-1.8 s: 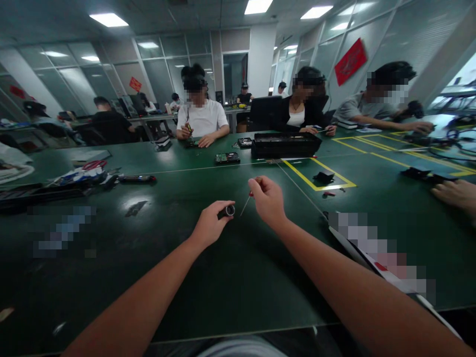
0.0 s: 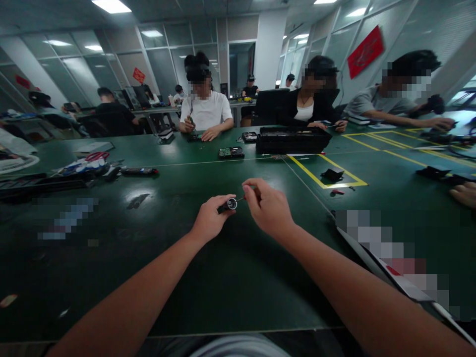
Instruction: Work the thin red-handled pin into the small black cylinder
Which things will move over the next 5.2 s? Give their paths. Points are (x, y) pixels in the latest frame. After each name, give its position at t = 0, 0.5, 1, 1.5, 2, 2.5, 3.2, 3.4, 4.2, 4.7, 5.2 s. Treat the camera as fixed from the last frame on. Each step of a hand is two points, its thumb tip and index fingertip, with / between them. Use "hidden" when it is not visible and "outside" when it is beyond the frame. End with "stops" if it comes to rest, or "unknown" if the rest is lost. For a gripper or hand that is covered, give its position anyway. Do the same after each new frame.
thin red-handled pin: (247, 196) (247, 196) (249, 197) (245, 197) (244, 194) (246, 192) (253, 191) (252, 191) (260, 186) (261, 186) (257, 185)
left hand: (232, 211)/(236, 196) (230, 208)/(233, 194) (230, 210)/(234, 195) (229, 208)/(232, 193) (226, 206)/(229, 192) (229, 207)/(232, 192) (231, 208)/(237, 194) (230, 209)/(237, 196) (229, 204)/(230, 190) (243, 209)/(244, 200) (240, 209)/(239, 208)
right hand: (246, 188)/(242, 187) (250, 187)/(244, 183) (253, 189)/(248, 182) (245, 189)/(246, 186) (247, 190)/(245, 187) (254, 182)/(251, 185) (262, 178)/(258, 185) (258, 180)/(255, 186) (254, 182)/(250, 175) (252, 182)/(249, 177) (251, 184)/(246, 179)

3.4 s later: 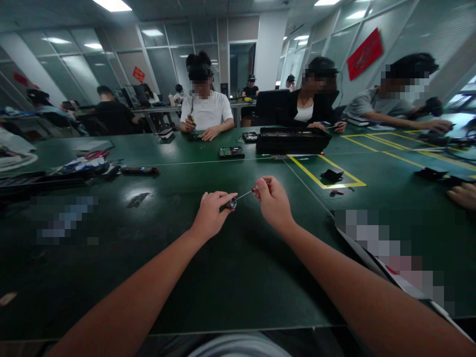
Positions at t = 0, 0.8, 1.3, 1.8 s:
thin red-handled pin: (252, 190) (261, 185) (261, 185) (258, 184)
left hand: (230, 208)/(238, 195) (229, 203)/(230, 189) (243, 208)/(244, 200) (240, 209)/(239, 207)
right hand: (258, 179)/(255, 185) (254, 182)/(251, 174) (253, 181)/(249, 176) (251, 183)/(247, 178)

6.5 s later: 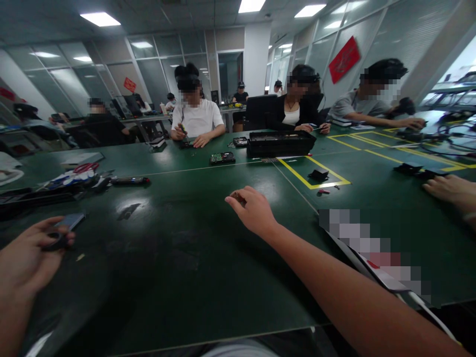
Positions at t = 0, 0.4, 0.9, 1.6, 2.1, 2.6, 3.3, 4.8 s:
thin red-handled pin: hidden (241, 198) (229, 222) (208, 280) (234, 200) (233, 196) (232, 202) (232, 202)
small black cylinder: (57, 241) (171, 200) (215, 212) (210, 207) (211, 206) stops
left hand: (76, 237)/(74, 219) (174, 197)/(177, 186) (220, 216)/(223, 206) (213, 211)/(217, 200) (216, 210)/(217, 199) (218, 211)/(218, 198) stops
right hand: (227, 199)/(230, 199) (234, 199)/(227, 193) (232, 201)/(225, 198) (214, 280)/(209, 271) (236, 186)/(236, 189) (237, 188)/(236, 191) (232, 194)/(241, 201) (236, 196)/(235, 192)

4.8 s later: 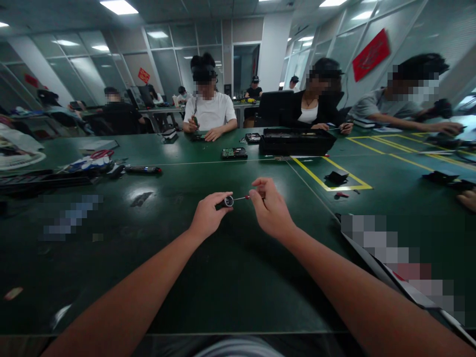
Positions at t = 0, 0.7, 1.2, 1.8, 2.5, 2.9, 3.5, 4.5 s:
thin red-handled pin: (247, 197) (252, 192) (250, 195) (251, 196) (250, 197) (258, 191) (253, 192) (249, 195)
right hand: (252, 191)/(250, 187) (260, 182)/(257, 188) (252, 187)/(252, 192) (255, 187)/(249, 187) (255, 187)/(252, 185) (272, 177)/(266, 186) (258, 181)/(257, 191) (247, 190)/(247, 194)

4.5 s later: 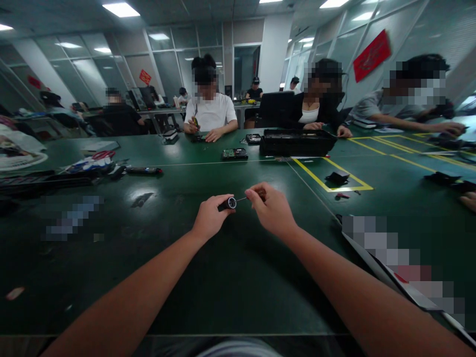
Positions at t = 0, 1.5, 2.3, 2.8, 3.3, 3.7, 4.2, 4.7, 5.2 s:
thin red-handled pin: (248, 196) (244, 198) (257, 194) (252, 193) (251, 196) (260, 192) (254, 192) (251, 196) (259, 192)
left hand: (232, 210)/(234, 195) (224, 204)/(227, 191) (232, 210)/(236, 196) stops
right hand: (246, 191)/(247, 195) (244, 191)/(249, 206) (269, 179)/(263, 188) (255, 183)/(256, 195) (256, 186)/(253, 186) (269, 178)/(264, 185) (257, 182)/(257, 190) (255, 186)/(252, 191) (269, 178)/(264, 185)

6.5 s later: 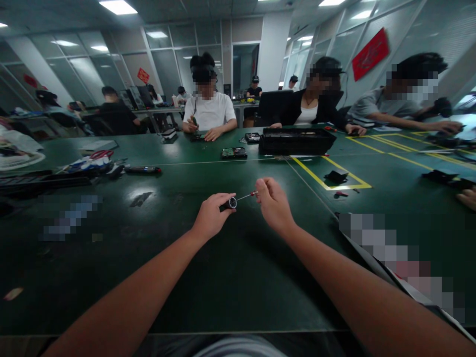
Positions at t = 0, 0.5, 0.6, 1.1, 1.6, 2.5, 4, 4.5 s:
thin red-handled pin: (252, 194) (259, 192) (261, 189) (268, 186) (261, 189) (256, 195) hidden hidden
small round metal insert: hidden hidden (235, 204) (248, 209) hidden hidden hidden hidden
left hand: (233, 209)/(237, 194) (231, 206)/(238, 192) (230, 207)/(236, 192) (229, 202)/(230, 186) (248, 210)/(247, 202) (241, 216)/(238, 215) unknown
right hand: (259, 183)/(255, 189) (268, 177)/(262, 184) (271, 176)/(265, 183) (260, 180)/(258, 174) (258, 188)/(253, 174) (247, 193)/(246, 192) (244, 199)/(242, 191) (243, 199)/(242, 191)

